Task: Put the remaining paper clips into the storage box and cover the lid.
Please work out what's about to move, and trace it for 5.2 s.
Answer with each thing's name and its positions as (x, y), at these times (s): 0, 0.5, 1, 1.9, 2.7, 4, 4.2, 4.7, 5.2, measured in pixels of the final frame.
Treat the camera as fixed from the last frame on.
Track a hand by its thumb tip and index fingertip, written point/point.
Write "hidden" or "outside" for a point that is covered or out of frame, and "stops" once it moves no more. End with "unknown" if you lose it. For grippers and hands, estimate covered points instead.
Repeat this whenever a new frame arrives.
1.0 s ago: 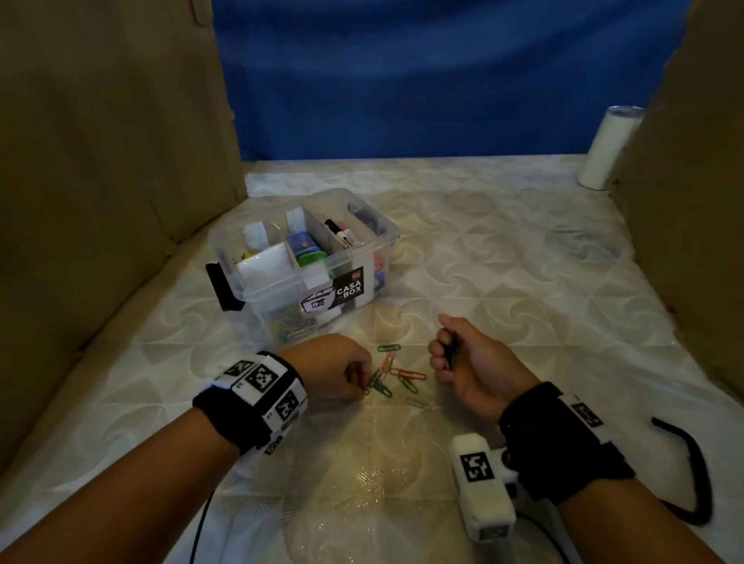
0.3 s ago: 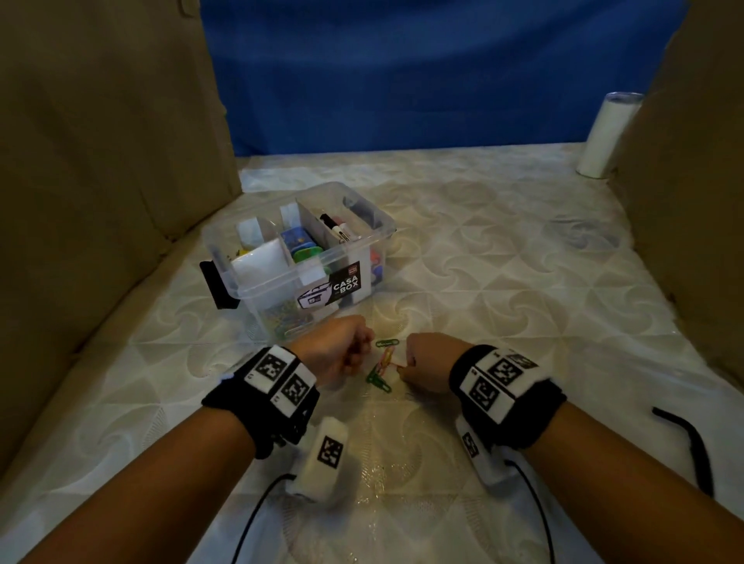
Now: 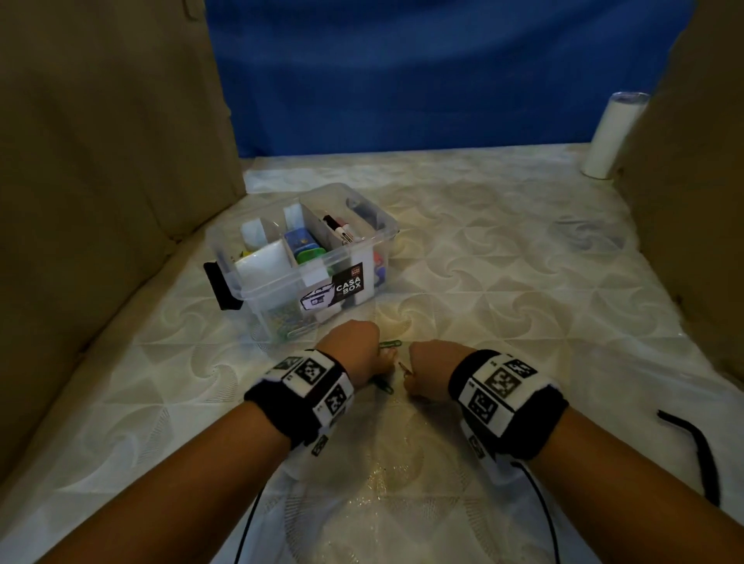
green paper clip: (389, 344) (389, 344) (389, 344) (389, 344) (386, 342) (394, 368) (403, 371) hidden hidden
left hand: (395, 352)/(377, 349) (374, 324)/(375, 332) (379, 328)/(379, 354) (368, 340)/(360, 350) (388, 379)/(378, 354) (262, 243)/(264, 238) (268, 264)/(262, 258) (239, 255)/(226, 233) (234, 256)/(218, 231)
right hand: (408, 376)/(414, 372) (420, 346)/(430, 358) (436, 330)/(436, 339) (410, 377)/(427, 393) (390, 345)/(388, 331) (391, 362)/(397, 372) (401, 363)/(404, 375) (331, 296)/(333, 304) (237, 253)/(248, 252)

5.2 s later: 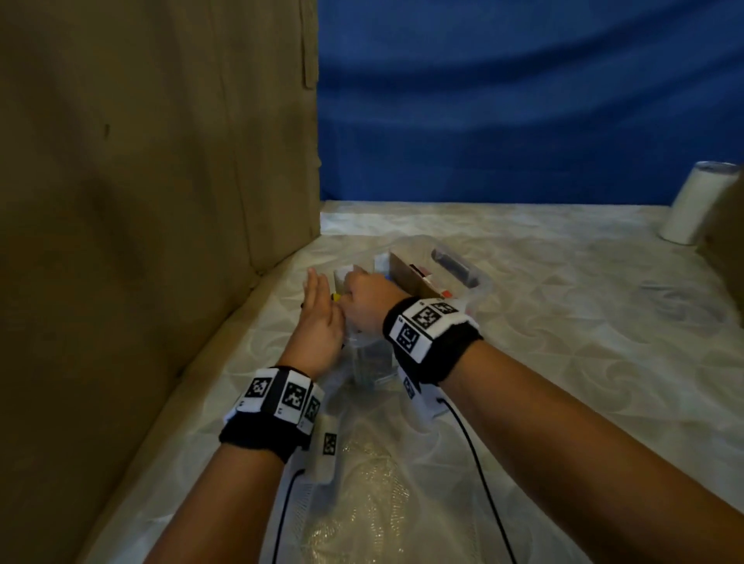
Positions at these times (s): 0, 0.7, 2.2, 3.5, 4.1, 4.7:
clear plastic lid with black handle: hidden hidden (678, 351) (408, 269) (409, 267) (417, 261)
left hand: (338, 300)/(321, 274) (424, 310)/(414, 260) (490, 326)/(483, 257) (322, 273)/(304, 256) (343, 283)/(308, 261) (368, 282)/(324, 261)
right hand: (340, 297)/(346, 296) (633, 398)/(637, 381) (602, 263)/(609, 284) (418, 264)/(439, 246) (418, 263)/(441, 244) (417, 267)/(466, 232)

